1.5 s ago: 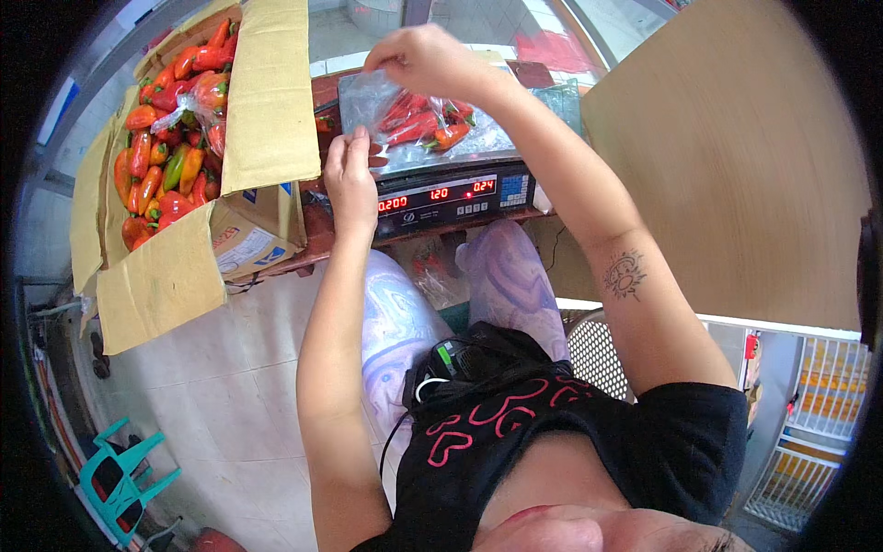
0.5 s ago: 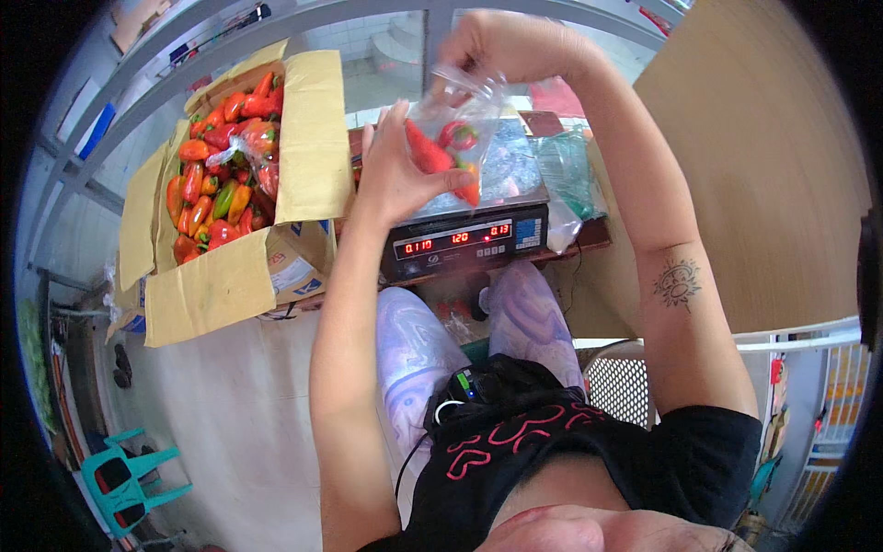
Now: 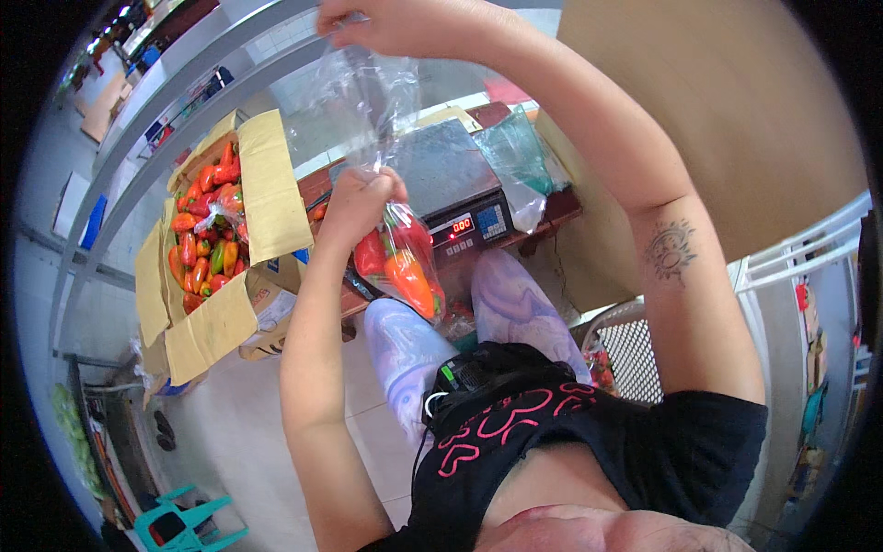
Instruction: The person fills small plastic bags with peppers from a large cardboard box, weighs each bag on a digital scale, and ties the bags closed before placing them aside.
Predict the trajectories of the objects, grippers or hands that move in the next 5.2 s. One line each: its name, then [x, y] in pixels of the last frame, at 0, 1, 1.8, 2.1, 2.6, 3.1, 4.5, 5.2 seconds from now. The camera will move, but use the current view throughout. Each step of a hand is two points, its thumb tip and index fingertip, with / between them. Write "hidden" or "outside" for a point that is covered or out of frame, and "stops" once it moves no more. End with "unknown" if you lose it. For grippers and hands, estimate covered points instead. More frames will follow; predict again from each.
clear plastic bag of red and orange peppers: [396, 248] [561, 141] [636, 128] [458, 146] [626, 135] [540, 156] [607, 320] hidden
left hand: [400, 191]/[403, 189] [497, 128]/[491, 142] [591, 207]/[582, 188] [439, 155]/[441, 157] [631, 200]/[631, 185] [484, 155]/[492, 150] [605, 288]/[599, 291] [525, 256]/[520, 256]
right hand: [328, 48]/[319, 31] [516, 153]/[511, 170] [544, 149]/[520, 183] [486, 184]/[480, 166] [630, 224]/[601, 231] [513, 184]/[520, 162] [608, 317]/[602, 310] [519, 203]/[516, 194]

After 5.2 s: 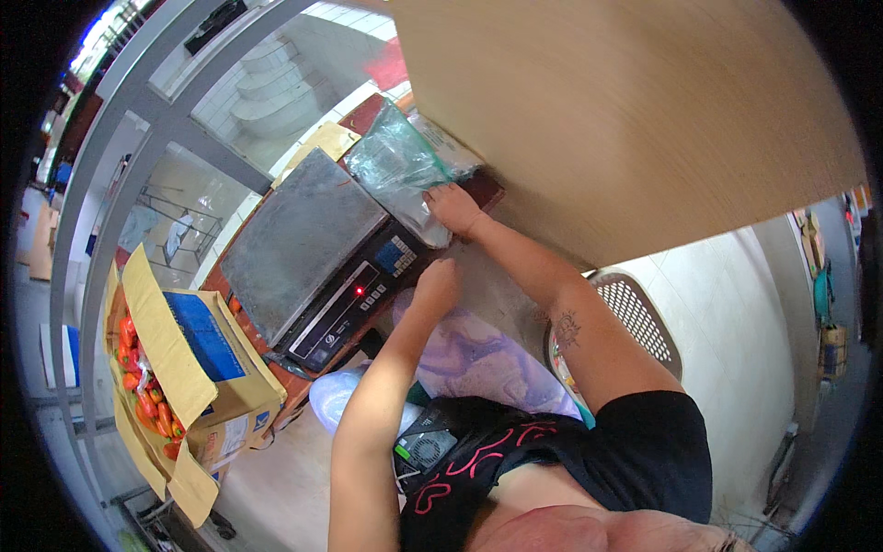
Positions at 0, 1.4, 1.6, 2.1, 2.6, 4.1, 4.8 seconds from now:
small clear plastic bag: hidden [457, 172] [475, 181] [489, 187] [498, 206] [410, 253] [382, 330]
left hand: [456, 272]/[452, 272] [480, 209]/[441, 202] [408, 200]/[409, 207] [454, 249]/[440, 224] [477, 298]/[470, 269] [320, 287]/[330, 299] [335, 314]/[357, 320]
right hand: [433, 207]/[427, 197] [477, 116]/[484, 120] [479, 117]/[487, 126] [467, 100]/[485, 126] [470, 110]/[489, 117] [423, 161]/[446, 160] [355, 285]/[366, 270]

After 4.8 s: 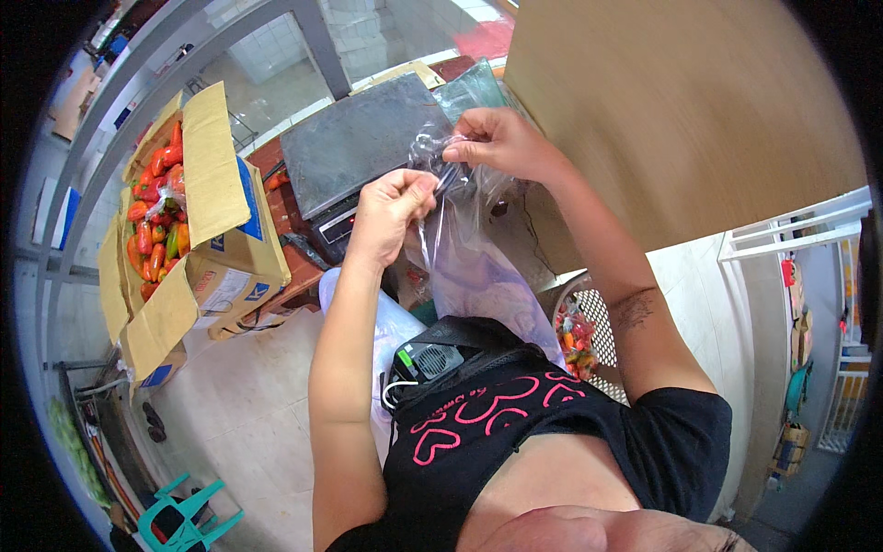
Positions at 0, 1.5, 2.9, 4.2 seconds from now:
small clear plastic bag: [453, 200] [431, 245] [382, 230] [273, 313]
left hand: [423, 166]/[432, 186] [370, 179]/[385, 198] [333, 222]/[332, 249] [240, 297]/[243, 294]
right hand: [448, 152]/[458, 149] [417, 191]/[410, 176] [424, 238]/[381, 185] [203, 278]/[204, 272]

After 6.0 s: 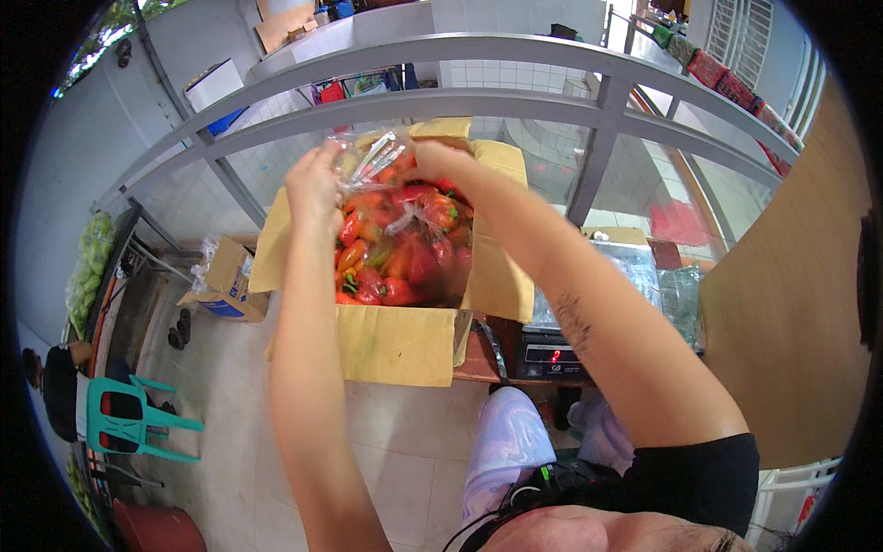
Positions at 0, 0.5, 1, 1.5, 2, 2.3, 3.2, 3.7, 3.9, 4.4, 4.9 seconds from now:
small clear plastic bag: [375, 172] [376, 186] [550, 167] [664, 239] [622, 273] [609, 279] [599, 287] [609, 285] [588, 295] [640, 362] [588, 414]
handful of red peppers: hidden [386, 159] [732, 102] [679, 265] [627, 284] [611, 294] [600, 294] [600, 294] [591, 316] [668, 405] [599, 440]
left hand: [328, 141]/[338, 149] [335, 140]/[346, 148] [557, 30]/[555, 41] [643, 121]/[641, 130] [618, 195]/[610, 213] [591, 219]/[577, 234] [588, 248]/[580, 252] [598, 254]/[592, 258] [596, 256]/[587, 238] [651, 335]/[666, 320] [627, 380]/[629, 386]
right hand: [402, 177]/[402, 156] [395, 161]/[388, 142] [675, 51]/outside [696, 190]/[674, 147] [659, 248]/[634, 197] [632, 211]/[619, 199] [623, 199]/[590, 153] [614, 284]/[607, 263] [575, 288]/[565, 269] [607, 182]/[590, 194] [646, 339]/[646, 304]

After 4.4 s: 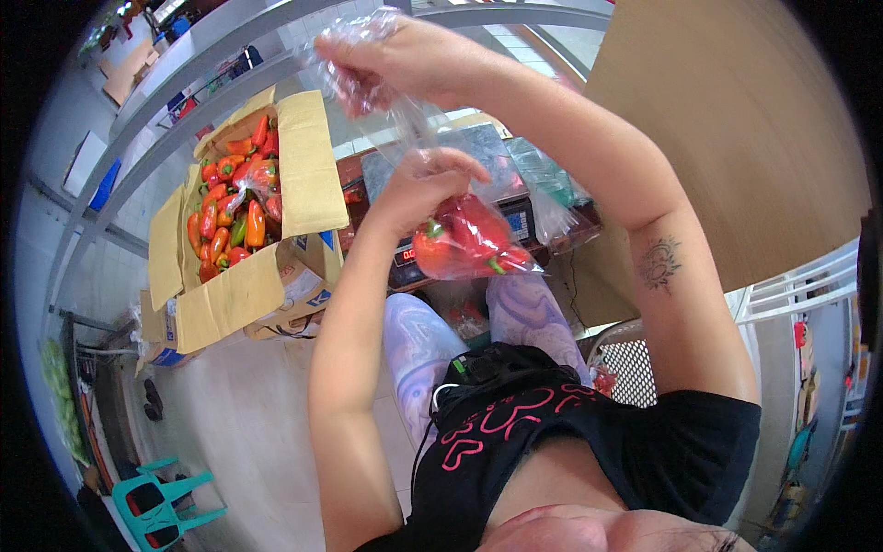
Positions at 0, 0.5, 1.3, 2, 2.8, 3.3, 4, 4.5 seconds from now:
small clear plastic bag: [455, 214] [444, 285] [495, 147] [501, 252] [502, 225] [527, 232] [549, 240] [572, 237]
handful of red peppers: [462, 240] [446, 305] [504, 147] [517, 257] [522, 232] [550, 242] [567, 243] [584, 242]
left hand: [472, 186]/[485, 168] [474, 239]/[482, 246] [512, 162]/[507, 162] [527, 203]/[529, 201] [484, 175]/[493, 180] [496, 180]/[499, 177] [538, 201]/[536, 196] [572, 200]/[564, 217]
right hand: [326, 70]/[336, 86] [446, 188]/[416, 153] [540, 168]/[532, 190] [529, 190]/[515, 196] [534, 192]/[528, 179] [515, 205]/[515, 193] [545, 192]/[558, 187] [576, 208]/[578, 202]

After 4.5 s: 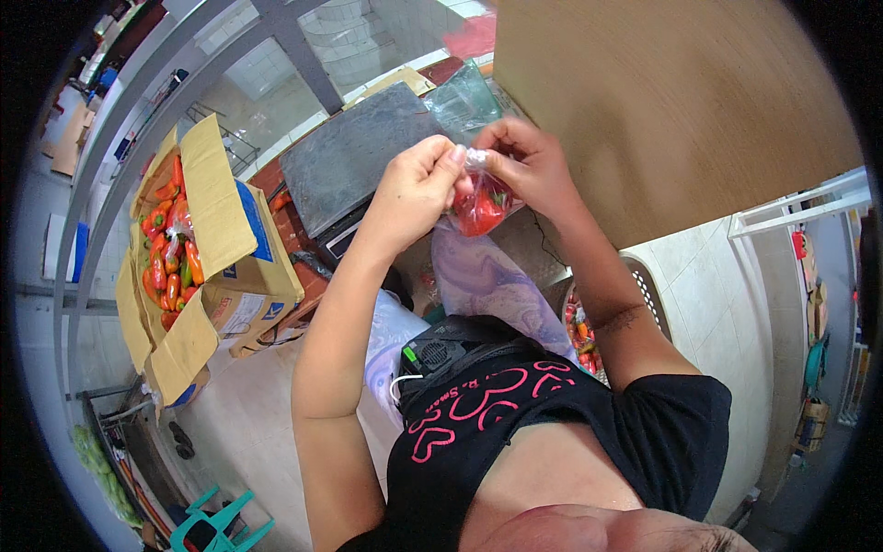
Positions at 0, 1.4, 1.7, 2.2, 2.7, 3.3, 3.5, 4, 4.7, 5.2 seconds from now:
small clear plastic bag: [480, 197] [581, 327] hidden hidden hidden hidden hidden hidden hidden hidden
small clear plastic bag: hidden hidden [493, 150] [502, 98] [484, 53] [444, 55] [412, 119] [374, 158] [334, 181] [328, 186]
left hand: [464, 157]/[463, 177] [511, 196]/[510, 190] [501, 161]/[498, 159] [465, 121]/[466, 106] [458, 156]/[431, 113] [343, 152]/[361, 158] [302, 152]/[326, 173] [263, 178]/[278, 191] [265, 186]/[270, 200] [339, 224]/[333, 248]
right hand: [480, 161]/[481, 153] [585, 339]/[587, 337] [536, 181]/[539, 145] [503, 53]/[506, 48] outside outside outside [413, 1]/[440, 12] [364, 65]/[370, 36] [347, 195]/[329, 198]

